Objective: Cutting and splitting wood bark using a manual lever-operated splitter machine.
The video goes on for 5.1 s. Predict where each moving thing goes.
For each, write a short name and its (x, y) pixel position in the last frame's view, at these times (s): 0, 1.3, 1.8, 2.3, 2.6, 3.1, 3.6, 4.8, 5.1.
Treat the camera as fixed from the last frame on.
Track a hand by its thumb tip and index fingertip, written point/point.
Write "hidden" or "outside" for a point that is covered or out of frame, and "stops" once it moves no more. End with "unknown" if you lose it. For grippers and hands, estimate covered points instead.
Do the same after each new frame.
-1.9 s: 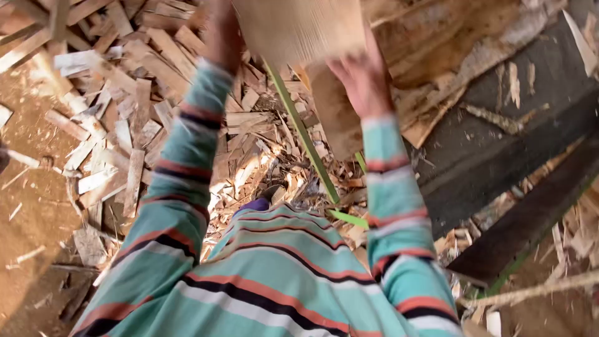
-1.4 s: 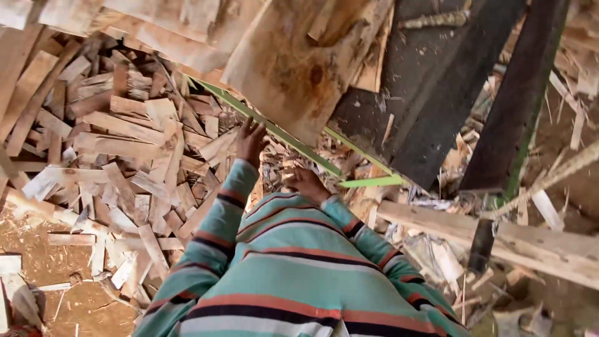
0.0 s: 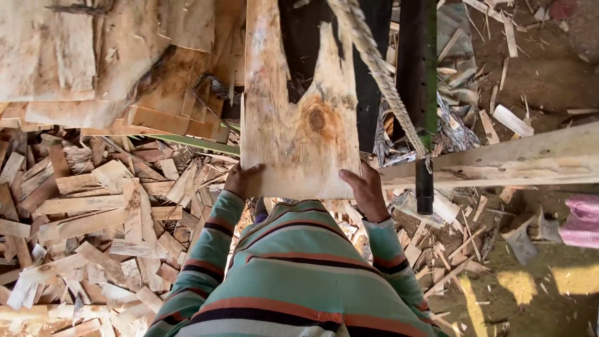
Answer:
forked veneer sheet with a knot: (299, 117) (335, 127) (333, 127) (336, 136) (335, 140) (340, 141) (345, 147) (346, 161) (344, 161)
green cutter lever with blade and black handle: (417, 89) (417, 89) (417, 89) (417, 89) (417, 89) (431, 116) (425, 117) (425, 104) (421, 101)
left hand: (257, 168)/(257, 160) (286, 170)/(284, 161) (282, 163)/(280, 159) (283, 165)/(281, 158) (285, 165)/(281, 149) (290, 171)/(289, 157) (295, 183)/(295, 171) (303, 203)/(301, 184) (306, 203)/(303, 183)
right hand: (342, 173)/(341, 159) (363, 187)/(360, 190) (367, 201)/(348, 203) (369, 203)/(353, 203) (391, 195)/(372, 192) (420, 172)/(408, 164) (405, 173)/(403, 168) (407, 174)/(408, 170) (407, 174)/(410, 166)

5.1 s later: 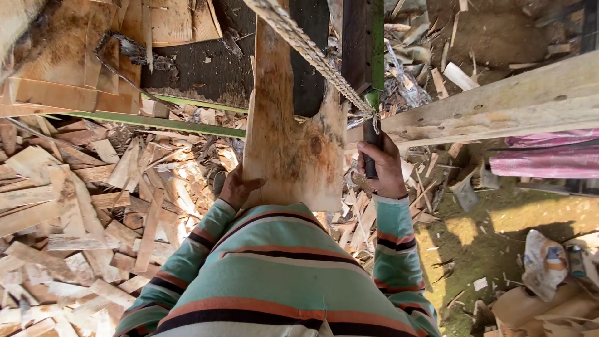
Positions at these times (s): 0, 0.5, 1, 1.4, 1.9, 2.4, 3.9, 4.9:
forked veneer sheet with a knot: (293, 136) (285, 129) (286, 133) (288, 124) (290, 128) (297, 132) (293, 66) (298, 52)
green cutter lever with blade and black handle: (365, 61) (358, 58) (345, 52) (364, 43) (381, 46) (371, 54) (360, 43) (351, 51)
left hand: (263, 182)/(258, 160) (265, 182)/(261, 162) (263, 181)/(259, 160) (269, 168)/(266, 149) (268, 178)/(266, 164) (282, 183)/(280, 162) (269, 86)/(264, 68) (271, 69)/(268, 58)
right hand: (362, 143)/(365, 135) (355, 147)/(359, 138) (332, 151)/(344, 139) (362, 136)/(366, 132) (360, 141)/(362, 135) (357, 137)/(361, 132) (353, 134)/(359, 118) (343, 151)/(359, 136)

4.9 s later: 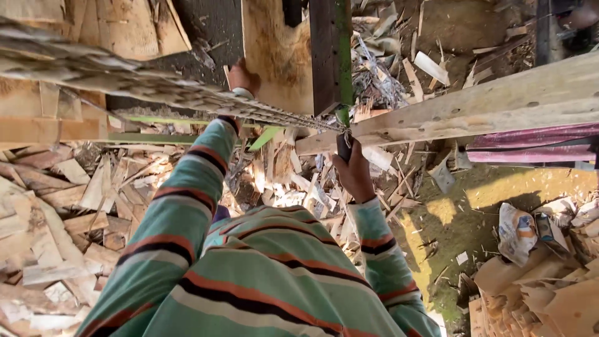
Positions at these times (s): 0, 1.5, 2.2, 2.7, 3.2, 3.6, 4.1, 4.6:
forked veneer sheet with a knot: (278, 56) (258, 57) (237, 50) (242, 78) (249, 80) (274, 97) (272, 75) (273, 82)
green cutter lever with blade and black handle: (333, 66) (338, 51) (345, 56) (343, 68) (341, 69) (340, 64) (347, 52) (322, 71)
left hand: (253, 76)/(249, 64) (282, 153)/(278, 116) (225, 115)/(232, 123) (198, 134)/(220, 134) (222, 133)/(229, 133) (256, 162)/(255, 154) (254, 133)/(252, 127) (258, 127)/(252, 125)
right hand: (335, 156)/(349, 139) (333, 151)/(344, 144) (338, 155)/(351, 147) (337, 153)/(345, 140) (337, 152)/(344, 139) (336, 154)/(342, 140) (348, 142)/(353, 126) (320, 153)/(329, 143)

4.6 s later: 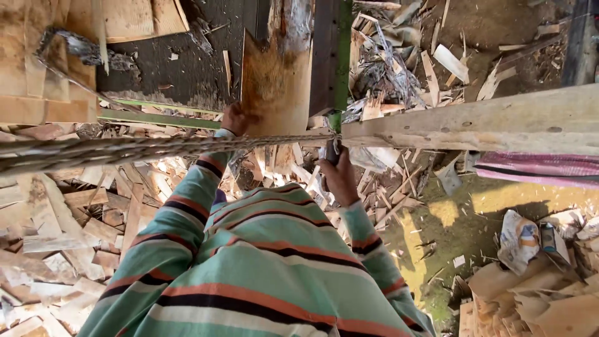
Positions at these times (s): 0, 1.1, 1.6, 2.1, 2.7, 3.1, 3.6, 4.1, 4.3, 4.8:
forked veneer sheet with a knot: (279, 70) (283, 54) (253, 61) (261, 102) (275, 105) (267, 117) (279, 111) (288, 104) (281, 103) (180, 115)
green cutter lever with blade and black handle: (332, 70) (333, 54) (346, 76) (349, 85) stops
left hand: (260, 118)/(253, 115) (271, 75)/(268, 64) (232, 100)/(232, 91) (235, 162)/(240, 153) (263, 139)/(249, 111) (251, 122)/(249, 103) (257, 99)/(256, 89) (255, 86)/(254, 78) (262, 104)/(255, 86) (173, 158)/(150, 143)
right hand: (323, 157)/(333, 146) (315, 149)/(322, 143) (326, 144)/(339, 142) (281, 167)/(277, 155) (292, 181)/(290, 155) (284, 186)/(299, 160) (313, 186)/(317, 179) (318, 187)/(323, 181) (320, 187)/(325, 179) (297, 179)/(297, 169)

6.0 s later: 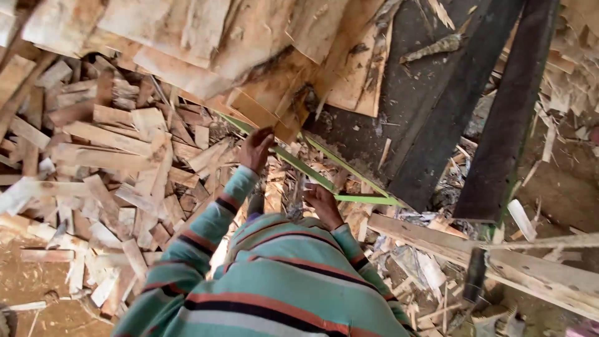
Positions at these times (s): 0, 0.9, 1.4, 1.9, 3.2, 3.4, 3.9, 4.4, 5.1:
short pale veneer strip: (318, 23) (318, 23) (318, 23) (318, 23) (346, 0) (355, 11) (359, 24) stops
long veneer strip with dark streak: hidden hidden outside outside outside outside outside outside (329, 44)
left hand: (271, 134)/(271, 126) (257, 62)/(249, 55) (282, 37)/(283, 35) outside (247, 65)/(229, 36) (244, 63)/(221, 31) (239, 79)/(213, 50) (244, 94)/(221, 60) (269, 94)/(257, 66)
right hand: (304, 193)/(303, 186) (343, 200)/(338, 198) (307, 182)/(305, 176) (314, 175)/(313, 169) (350, 38)/(352, 40) (355, 62)/(357, 64) (314, 79)/(325, 69) (299, 14)/(304, 26) (350, 160)/(347, 152)

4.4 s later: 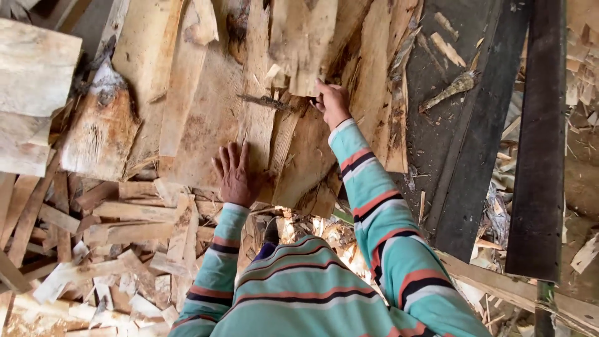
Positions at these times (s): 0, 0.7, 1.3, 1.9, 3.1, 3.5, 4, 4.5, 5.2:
green cutter lever with blade and black handle: (540, 154) (540, 154) (540, 154) (540, 154) (540, 154) (565, 250) (561, 251) (551, 256) (503, 238)
long veneer strip with dark streak: (304, 47) (382, 169) (572, 292) outside (493, 237) (516, 218) (583, 248) (506, 224) (500, 219)
left hand: (270, 172)/(244, 142) (295, 170)/(283, 147) (421, 206)/(425, 183) (431, 205)/(432, 198) (391, 217)/(403, 221) (431, 193)/(427, 176) (444, 224)/(444, 207) (425, 190)/(421, 172) (431, 178)/(431, 166)
right hand: (316, 80)/(321, 88) (383, 226)/(378, 214) (423, 281)/(420, 271) (457, 253)/(484, 248) (506, 296)/(495, 287) (538, 313)/(543, 297) (529, 308)/(535, 295) (528, 310)/(539, 295) (470, 288)/(483, 278)

